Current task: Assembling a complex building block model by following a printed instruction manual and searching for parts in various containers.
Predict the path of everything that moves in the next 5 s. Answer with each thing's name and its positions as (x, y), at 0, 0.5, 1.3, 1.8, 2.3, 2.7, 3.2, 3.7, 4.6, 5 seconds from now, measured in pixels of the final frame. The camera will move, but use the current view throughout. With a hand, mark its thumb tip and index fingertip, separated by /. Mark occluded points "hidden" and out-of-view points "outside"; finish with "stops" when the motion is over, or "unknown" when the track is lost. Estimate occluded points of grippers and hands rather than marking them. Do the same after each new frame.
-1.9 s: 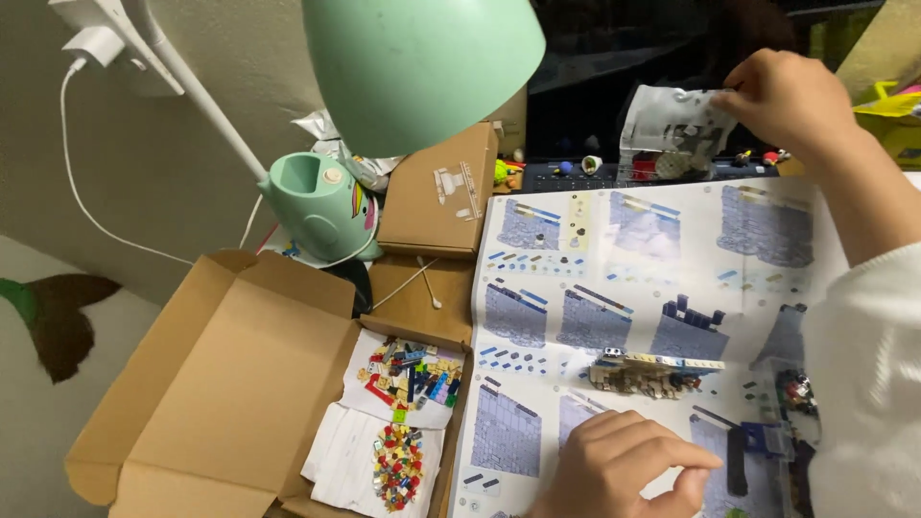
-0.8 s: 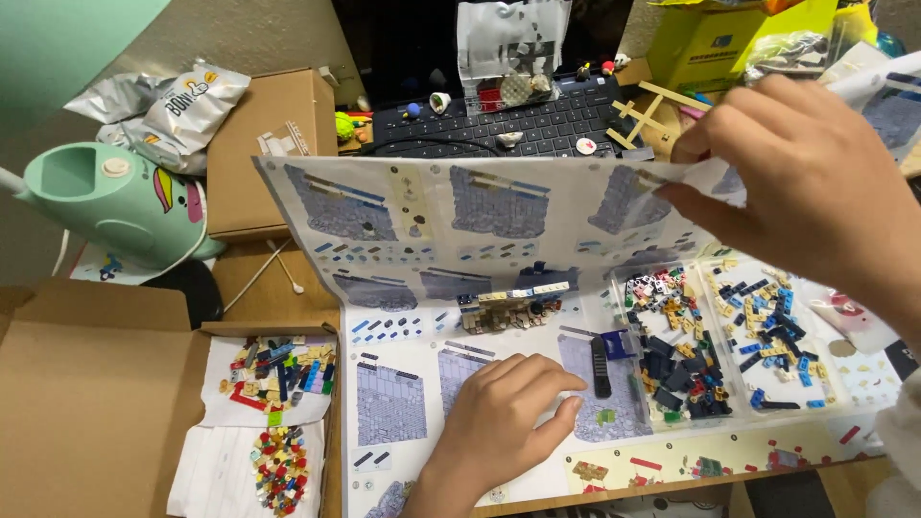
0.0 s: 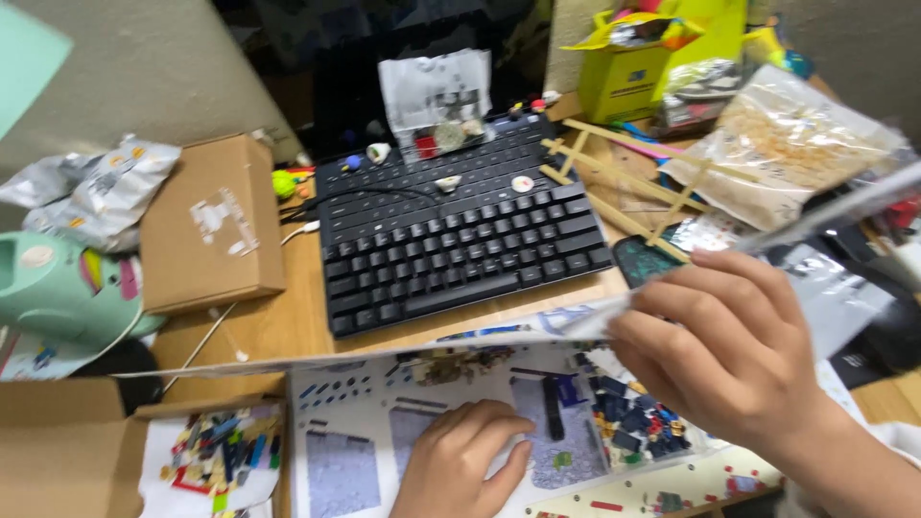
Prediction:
large printed instruction sheet: (518, 342) (544, 270) (533, 303) stops
plastic bag with a round red piece: (835, 295) (835, 295) (835, 295) (835, 295) (811, 305) (833, 299) (812, 288) (795, 299) stops
right hand: (609, 334)/(622, 324) (633, 260)/(659, 169) (758, 129)/(833, 22) (802, 288)/(829, 238) (806, 280)/(849, 287) (826, 283)/(861, 271) (819, 256)/(857, 217) (651, 368)/(640, 354) (642, 342)/(633, 331) (629, 349)/(627, 339)

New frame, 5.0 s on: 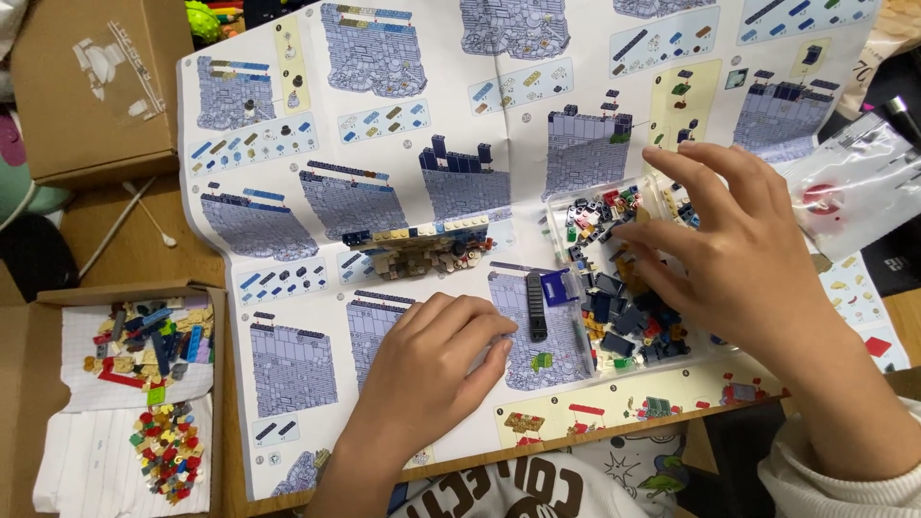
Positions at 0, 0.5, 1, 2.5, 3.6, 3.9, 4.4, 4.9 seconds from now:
left hand: (502, 344)/(509, 330) (502, 346)/(509, 335) (498, 360)/(510, 352) (403, 365)/(394, 350) (412, 372)/(399, 350) (417, 370)/(402, 351) (411, 372)/(410, 351) (402, 377)/(411, 368)
right hand: (630, 246)/(629, 234) (624, 244)/(625, 228) (636, 247)/(626, 226) (447, 353)/(439, 333) (443, 366)/(428, 344) (445, 362)/(432, 346) (442, 362)/(438, 343) (434, 375)/(429, 350)

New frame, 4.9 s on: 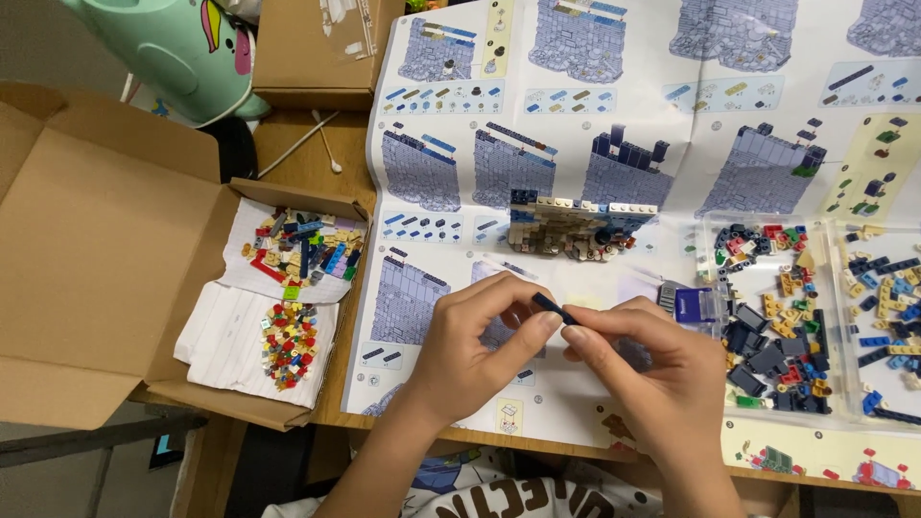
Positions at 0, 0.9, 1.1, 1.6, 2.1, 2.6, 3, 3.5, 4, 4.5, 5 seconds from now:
dark blue narrow plate: (555, 309) (563, 309) (558, 312) (551, 317) (544, 322) (549, 324) (551, 318) (547, 333) (544, 326) hidden hidden
left hand: (553, 318)/(555, 317) (556, 322)/(553, 328) (556, 323)/(549, 333) (537, 300)/(546, 337) (533, 299)/(536, 334) (537, 300)/(535, 333) (557, 328)/(538, 341) (555, 310)/(550, 343) (543, 304)/(545, 328) (771, 351)/(748, 337) (718, 337)/(707, 321)
right hand: (568, 334)/(567, 310) (583, 324)/(578, 337) (576, 331)/(575, 344) (564, 336)/(565, 354) (560, 338)/(550, 345) (562, 338)/(549, 365) (560, 340)/(547, 363) (556, 343)/(547, 357) (759, 348)/(766, 311) (861, 343)/(844, 322) (853, 352)/(842, 342)

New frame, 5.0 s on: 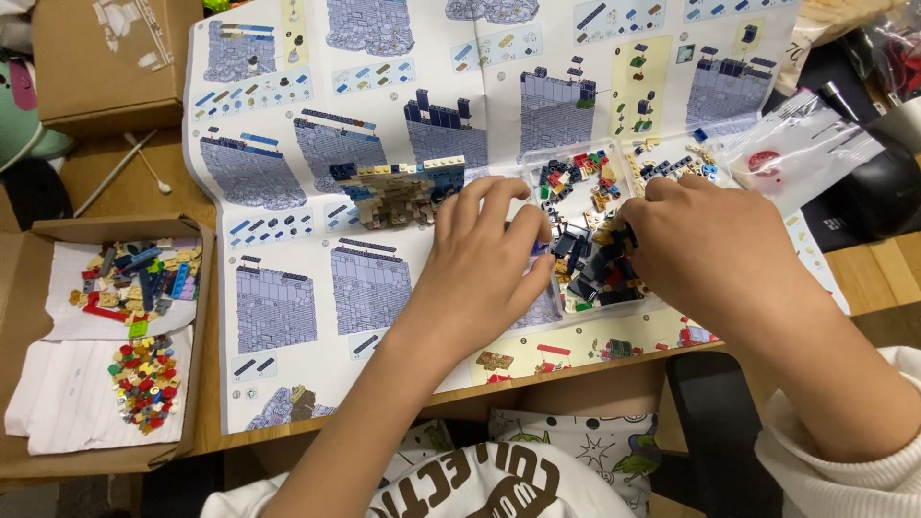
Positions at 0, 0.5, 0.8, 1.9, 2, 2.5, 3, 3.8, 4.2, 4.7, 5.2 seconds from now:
long dark blue narrow plate: hidden (633, 236) (629, 224) (531, 324) (534, 324) (650, 177) (654, 49) (625, 18) (622, 21) (617, 25) (610, 31)
left hand: (545, 256)/(534, 245) (507, 285)/(506, 276) (508, 283)/(514, 265) (513, 327)/(519, 311) (516, 324)/(513, 315) (618, 222)/(611, 177) (612, 204)/(608, 214) (573, 212)/(584, 224) (575, 211)/(583, 224) (579, 216)/(581, 229) (582, 222)/(583, 231)
right hand: (655, 242)/(649, 238) (646, 256)/(646, 228) (633, 233)/(646, 220) (532, 327)/(556, 317) (536, 329)/(556, 314) (656, 188)/(664, 169) (669, 66)/(673, 39) (638, 43)/(648, 18) (631, 45)/(643, 23) (633, 52)/(642, 29) (617, 50)/(635, 39)

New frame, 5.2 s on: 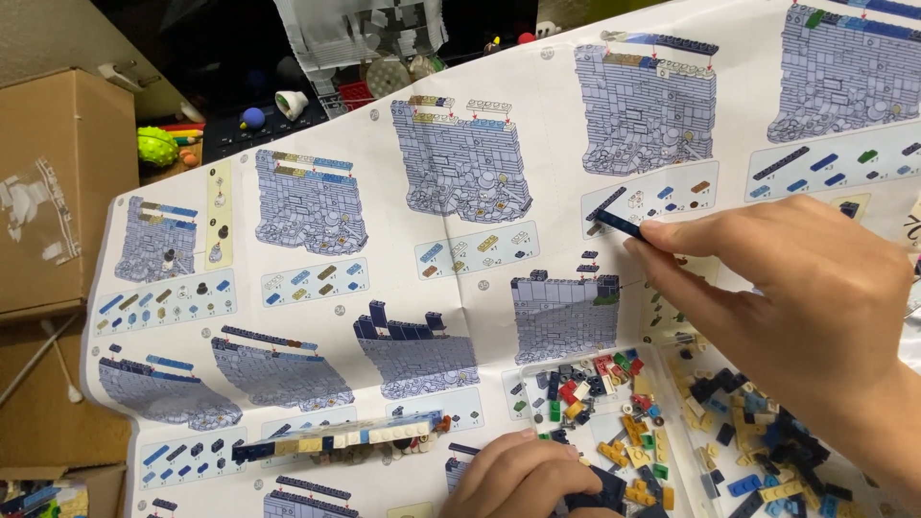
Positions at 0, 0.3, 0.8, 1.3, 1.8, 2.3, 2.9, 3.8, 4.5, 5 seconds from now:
long dark blue narrow plate: (623, 224) (613, 237) (829, 409) outside (516, 513) (537, 496) outside outside outside (610, 515)
left hand: (594, 486)/(597, 487) (602, 488)/(604, 504) outside/(600, 495) outside outside/(540, 504) outside/(565, 505) outside/(613, 474) outside outside (554, 506)/(583, 482)
right hand: (634, 251)/(660, 240) (630, 256)/(654, 246) (873, 451)/(870, 378) outside outside/(613, 479) outside/(666, 494) outside outside outside outside

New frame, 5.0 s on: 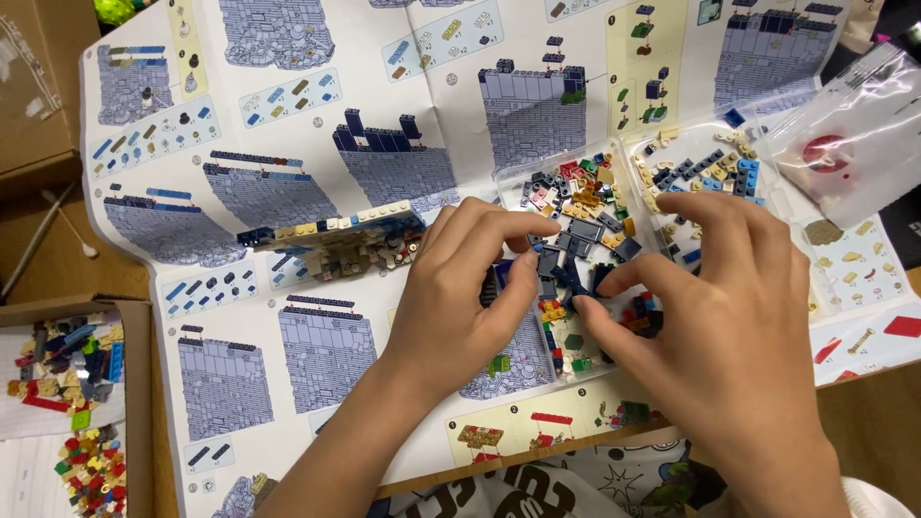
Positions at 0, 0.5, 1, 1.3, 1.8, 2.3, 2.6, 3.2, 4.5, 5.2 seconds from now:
right hand: (587, 310)/(620, 296) (590, 297)/(600, 281) (568, 270)/(592, 248) (580, 310)/(587, 294) (828, 169)/(794, 152) (798, 200)/(771, 175) (758, 213)/(760, 191) (740, 273)/(728, 235) (759, 243)/(765, 213) (772, 225)/(760, 178)

